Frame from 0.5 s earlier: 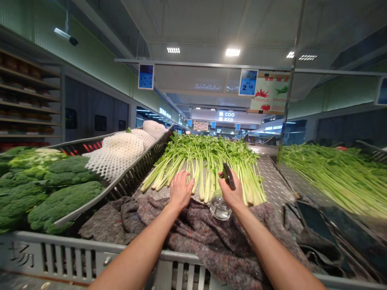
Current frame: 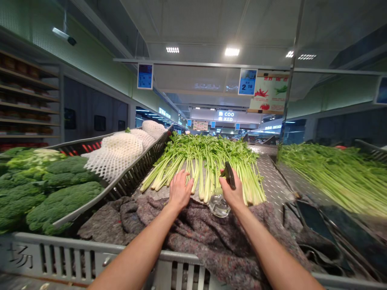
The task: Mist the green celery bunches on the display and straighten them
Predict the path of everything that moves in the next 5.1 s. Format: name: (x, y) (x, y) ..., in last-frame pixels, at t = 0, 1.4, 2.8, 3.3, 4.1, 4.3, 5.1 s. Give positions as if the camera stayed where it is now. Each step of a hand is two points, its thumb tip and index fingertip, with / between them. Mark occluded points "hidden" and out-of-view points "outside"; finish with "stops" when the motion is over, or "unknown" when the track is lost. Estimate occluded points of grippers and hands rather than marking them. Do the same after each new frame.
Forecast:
clear spray bottle with black trigger: (222, 195) (211, 197) (210, 199) (210, 200) (210, 199) (211, 198) (208, 201)
left hand: (192, 179)/(190, 175) (187, 177)/(187, 173) (189, 180)/(189, 177) (191, 183)/(191, 183) (192, 182)/(192, 183) (189, 179)/(189, 177) (188, 177)/(187, 174)
right hand: (222, 178)/(221, 171) (210, 178)/(209, 173) (209, 180)/(208, 174) (209, 180)/(207, 175) (208, 180)/(207, 174) (211, 179)/(209, 173) (205, 181)/(202, 177)

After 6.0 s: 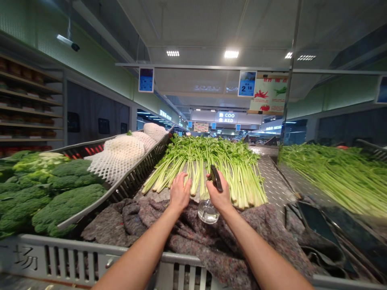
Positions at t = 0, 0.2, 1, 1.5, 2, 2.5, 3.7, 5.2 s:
clear spray bottle with black trigger: (210, 200) (213, 198) (215, 197) (233, 197) (237, 198) (247, 191) (248, 193) (256, 201)
left hand: (189, 179)/(188, 175) (189, 179)/(188, 175) (188, 180)/(188, 176) (191, 181)/(191, 177) (192, 181)/(191, 177) (192, 181)/(191, 177) (191, 181)/(191, 177) (213, 186)/(211, 180)
right hand: (210, 182)/(208, 175) (213, 180)/(212, 174) (216, 178)/(217, 173) (231, 179)/(230, 175) (237, 177)/(236, 175) (250, 174)/(251, 170) (248, 173)/(248, 169) (257, 182)/(257, 178)

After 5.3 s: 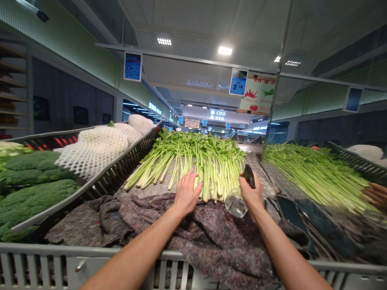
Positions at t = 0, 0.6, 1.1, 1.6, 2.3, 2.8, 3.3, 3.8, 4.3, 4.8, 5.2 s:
clear spray bottle with black trigger: (239, 196) (244, 203) (245, 201) (239, 218) (236, 217) (224, 208) (199, 196) (141, 190) (147, 185) (161, 179) (166, 175)
left hand: (200, 183)/(199, 176) (200, 183)/(198, 177) (202, 181)/(199, 173) (191, 189)/(189, 180) (191, 189)/(190, 181) (228, 214)/(221, 184) (205, 177)/(201, 172) (147, 178)/(148, 168) (153, 173)/(153, 164) (170, 166)/(168, 161) (172, 164)/(171, 159)
right hand: (242, 178)/(241, 174) (247, 181)/(247, 178) (246, 180)/(247, 175) (240, 196)/(241, 189) (238, 195)/(239, 186) (225, 185)/(227, 177) (202, 171)/(208, 158) (226, 175)/(229, 170) (233, 177)/(233, 173) (230, 178)/(231, 171) (230, 179)/(230, 172)

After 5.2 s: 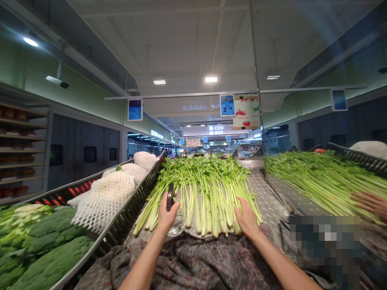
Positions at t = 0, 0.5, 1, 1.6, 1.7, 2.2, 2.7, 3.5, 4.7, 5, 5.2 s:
clear spray bottle with black trigger: (173, 214) (177, 219) (181, 220) (184, 219) (185, 222) (190, 223) (191, 224) (194, 227) (201, 232) (202, 231) (204, 233)
left hand: (177, 202)/(176, 196) (181, 204)/(182, 198) (186, 206)/(186, 200) (188, 206)/(188, 201) (190, 207)/(189, 201) (196, 211)/(196, 204) (197, 209)/(196, 204) (201, 213)/(200, 207) (208, 219)/(208, 210) (208, 218)/(208, 208) (211, 223)/(211, 211)
right hand: (237, 207)/(237, 198) (237, 205)/(238, 196) (230, 201)/(233, 192) (231, 201)/(233, 192) (231, 201)/(233, 192) (234, 200)/(236, 191) stops

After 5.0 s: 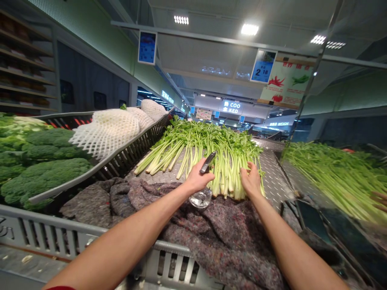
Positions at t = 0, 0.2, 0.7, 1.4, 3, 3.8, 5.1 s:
clear spray bottle with black trigger: (203, 185) (203, 188) (208, 191) (216, 189) (263, 196) (260, 195) (249, 186)
left hand: (212, 176)/(213, 168) (214, 181)/(216, 171) (220, 181)/(221, 173) (223, 175)/(224, 169) (212, 164)/(206, 155) stops
right hand: (242, 167)/(246, 161) (243, 167)/(247, 162) (244, 166)/(248, 161) (244, 166)/(246, 160) (268, 174)/(270, 169) (262, 175)/(263, 169) (253, 166)/(253, 162)

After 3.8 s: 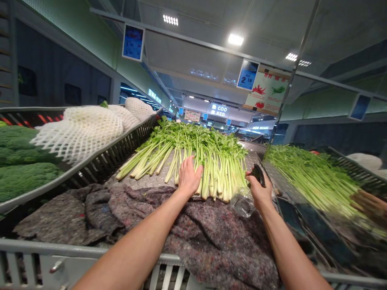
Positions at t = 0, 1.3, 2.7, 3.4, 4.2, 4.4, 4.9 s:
clear spray bottle with black trigger: (247, 196) (237, 188) (225, 186) (224, 187) (223, 187) (222, 190) (237, 183)
right hand: (249, 176)/(249, 171) (241, 169)/(241, 164) (227, 168)/(226, 163) (226, 169)/(225, 164) (224, 169)/(223, 164) (222, 169)/(220, 164) (239, 165)/(242, 159)

